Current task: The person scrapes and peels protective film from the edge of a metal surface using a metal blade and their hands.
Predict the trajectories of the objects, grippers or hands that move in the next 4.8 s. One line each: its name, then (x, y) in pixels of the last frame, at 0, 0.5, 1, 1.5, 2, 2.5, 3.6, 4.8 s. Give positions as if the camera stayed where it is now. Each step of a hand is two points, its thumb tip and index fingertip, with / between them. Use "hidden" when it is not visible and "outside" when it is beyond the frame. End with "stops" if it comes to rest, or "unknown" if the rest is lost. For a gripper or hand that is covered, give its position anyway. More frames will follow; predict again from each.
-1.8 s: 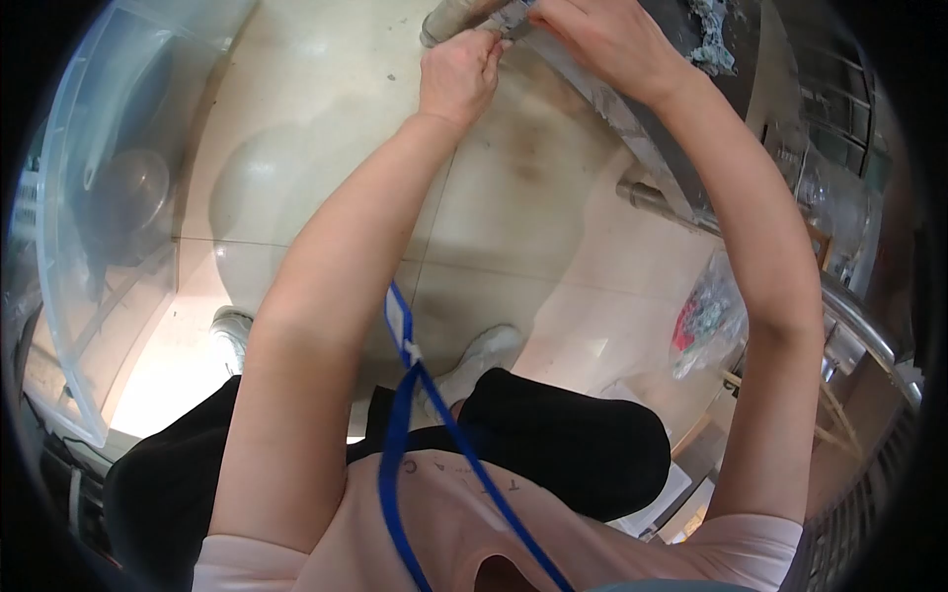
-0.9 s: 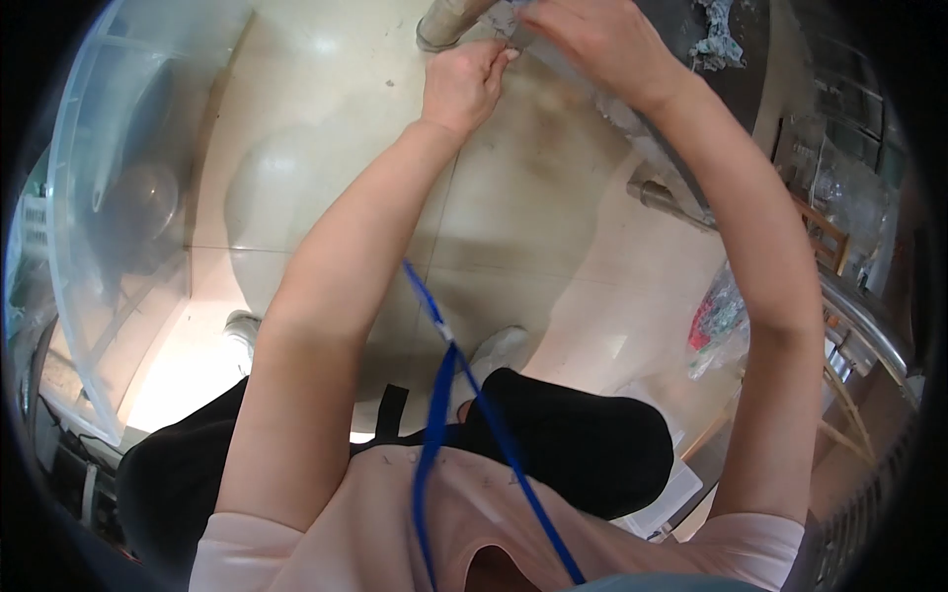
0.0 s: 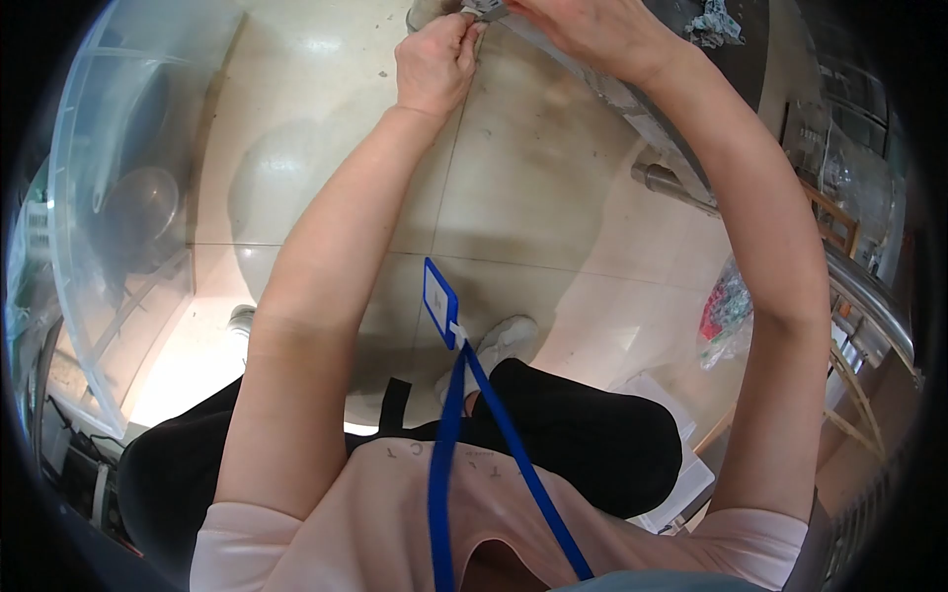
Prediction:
flat metal blade: (495, 13) (528, 30) (610, 104) (609, 103) (617, 108) (624, 115) (621, 115) hidden
left hand: (481, 24)/(474, 21) (513, 40)/(503, 39) (582, 102)/(579, 100) (587, 100)/(577, 98) (599, 110)/(590, 111) (602, 116)/(589, 116) (596, 119)/(590, 119) (603, 115)/(596, 113)
right hand: (518, 9)/(527, 0) (569, 41)/(580, 36) (646, 117)/(652, 113) (654, 129)/(660, 125) (667, 141)/(673, 139) (664, 142)/(671, 142) (666, 147)/(677, 147) (677, 141)/(686, 141)

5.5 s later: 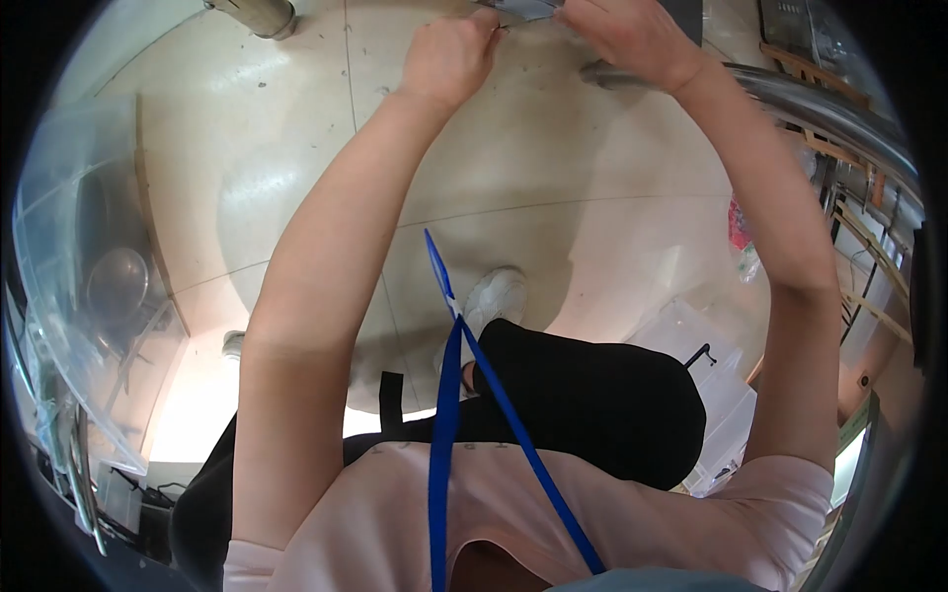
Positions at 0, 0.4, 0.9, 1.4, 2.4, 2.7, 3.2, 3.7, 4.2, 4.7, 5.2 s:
flat metal blade: (527, 12) (527, 13) outside outside stops
left hand: (497, 33)/(485, 33) (485, 19)/(474, 21) outside outside (505, 29)/(503, 37) (563, 19)/(561, 29) (505, 56)/(510, 64) (533, 26)/(539, 36) (550, 34)/(551, 38) (545, 52)/(547, 55) (506, 43)/(504, 37)
right hand: (577, 32)/(584, 23) (574, 22)/(590, 22) (571, 26)/(580, 32) (574, 13)/(565, 20) (574, 33)/(560, 36) (571, 36)/(553, 39) (540, 79)/(529, 78) (576, 32)/(560, 38) (575, 58)/(563, 60) (552, 33)/(539, 36) (569, 35)/(546, 42)

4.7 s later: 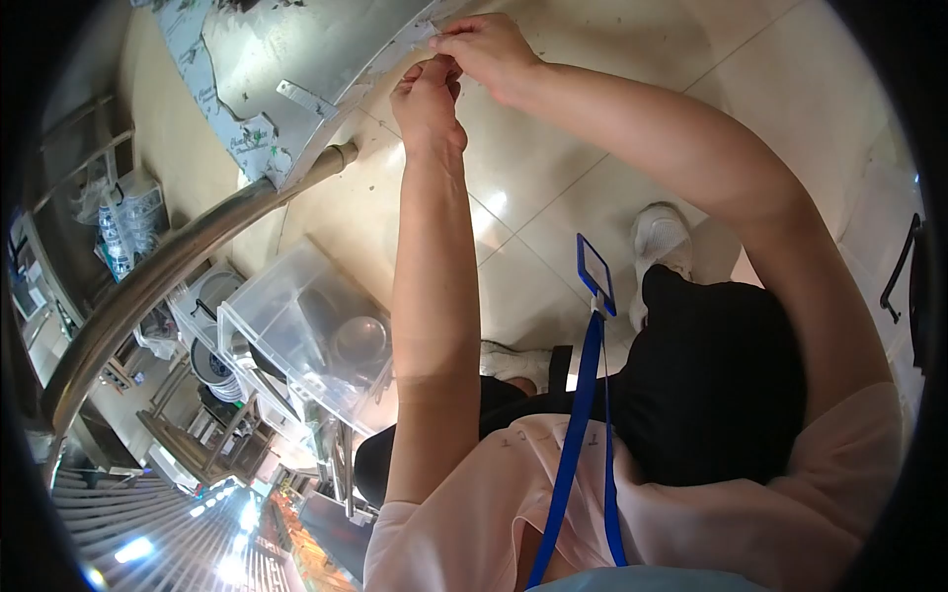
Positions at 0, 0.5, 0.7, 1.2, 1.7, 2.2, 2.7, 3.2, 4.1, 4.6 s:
left hand: (441, 58)/(446, 57) (418, 83)/(417, 77) (411, 64)/(412, 58) (422, 49)/(422, 53) (400, 82)/(404, 87) (391, 71)/(401, 86) (414, 130)/(425, 126) (413, 121)/(412, 110) (406, 64)/(404, 75) (393, 62)/(394, 79)
right hand: (428, 41)/(435, 44) (426, 38)/(436, 49) (425, 39)/(430, 48) (459, 54)/(460, 61) (440, 28)/(445, 33) (437, 45)/(436, 49) (410, 52)/(408, 57) (402, 51)/(406, 53) (412, 55)/(400, 66) (411, 72)/(404, 83)

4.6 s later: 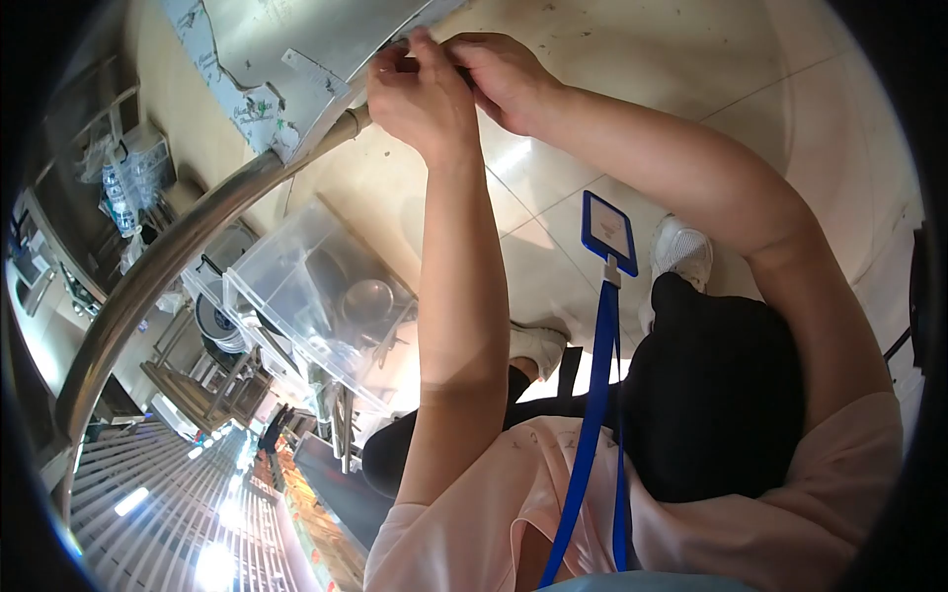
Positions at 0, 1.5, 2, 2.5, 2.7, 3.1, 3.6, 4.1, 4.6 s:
flat metal blade: (314, 71) (314, 71) (314, 71) (314, 71) (314, 71) (314, 71) (314, 74) (415, 89) (454, 89)
left hand: (418, 38)/(417, 55) (440, 59)/(444, 57) (464, 16)/(468, 19) (503, 1)/(503, 13) (505, 15)/(506, 24) (423, 41)/(413, 43) (322, 97)/(343, 104) (414, 132)/(422, 130) (450, 120)/(458, 119)
right hand: (437, 49)/(429, 61) (478, 18)/(479, 27) (495, 3)/(497, 12) outside/(487, 5) outside/(468, 8) outside/(470, 12) (490, 61)/(493, 51) (386, 44)/(397, 48) (450, 69)/(456, 70)

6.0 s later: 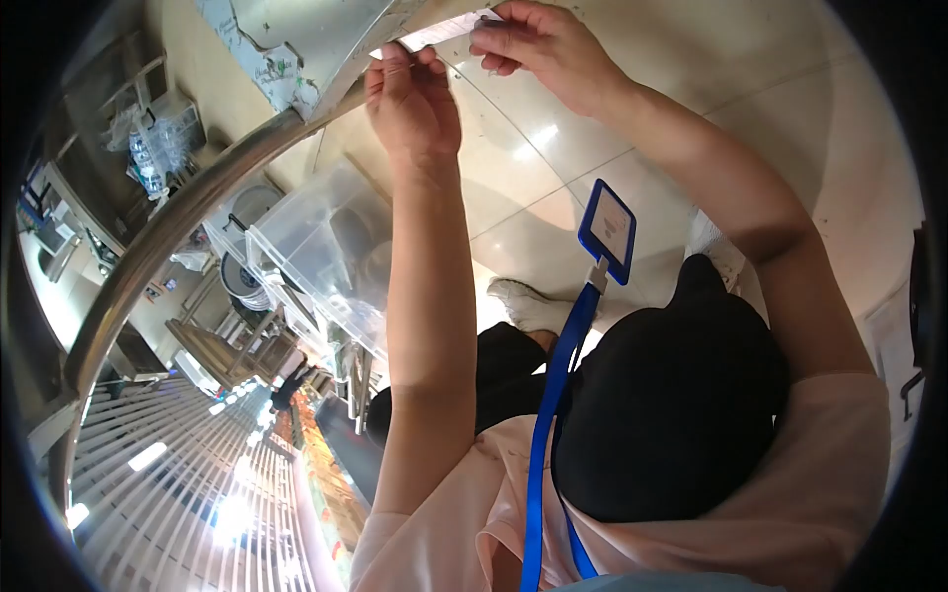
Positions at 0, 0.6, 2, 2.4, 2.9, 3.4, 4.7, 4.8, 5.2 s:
flat metal blade: (441, 31) (416, 17) (408, 28) (403, 35) stops
left hand: (384, 47)/(395, 48) (424, 16)/(430, 3) (409, 35)/(415, 31) (399, 49)/(405, 49) (390, 48)/(397, 47) (387, 61)/(392, 59) (403, 56)/(408, 56) (402, 55)/(409, 56) (408, 53)/(413, 49)
right hand: (481, 30)/(482, 41) (406, 0)/outside (418, 11)/(432, 15) (426, 12)/(439, 23) (427, 14)/(433, 25) (421, 16)/(426, 21) (425, 18)/(432, 24) (424, 19)/(435, 24) (412, 19)/(429, 26)

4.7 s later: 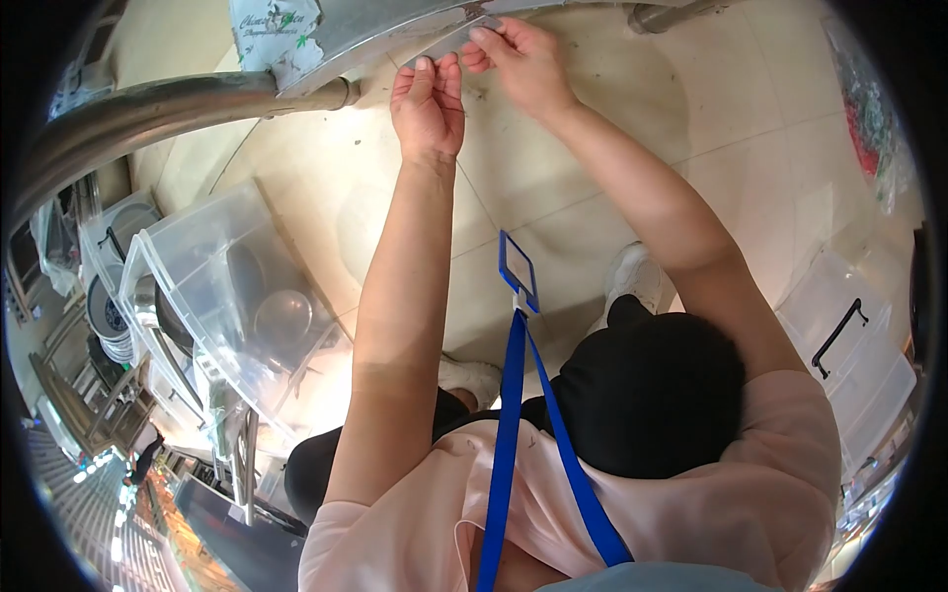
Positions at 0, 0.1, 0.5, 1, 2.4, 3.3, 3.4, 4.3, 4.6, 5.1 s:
flat metal blade: (449, 43) (449, 42) (437, 43) (443, 41) (516, 46) (543, 74) (544, 75) (470, 31) (462, 36) (458, 35)
left hand: (417, 62)/(422, 63) (418, 60)/(425, 64) (414, 63)/(423, 60) (414, 60)/(425, 56) (462, 44)/(438, 45) (463, 24)/(458, 33) (437, 28)/(432, 39) (446, 55)/(466, 49) (447, 58)/(465, 46) (453, 47)/(466, 45)
right hand: (475, 31)/(470, 41) (475, 31)/(472, 42) (466, 27)/(470, 41) (472, 24)/(476, 39) (526, 36)/(536, 41) (553, 62)/(567, 75) (554, 63)/(568, 76) (496, 17)/(499, 19) (481, 23)/(491, 30) (474, 23)/(485, 29)

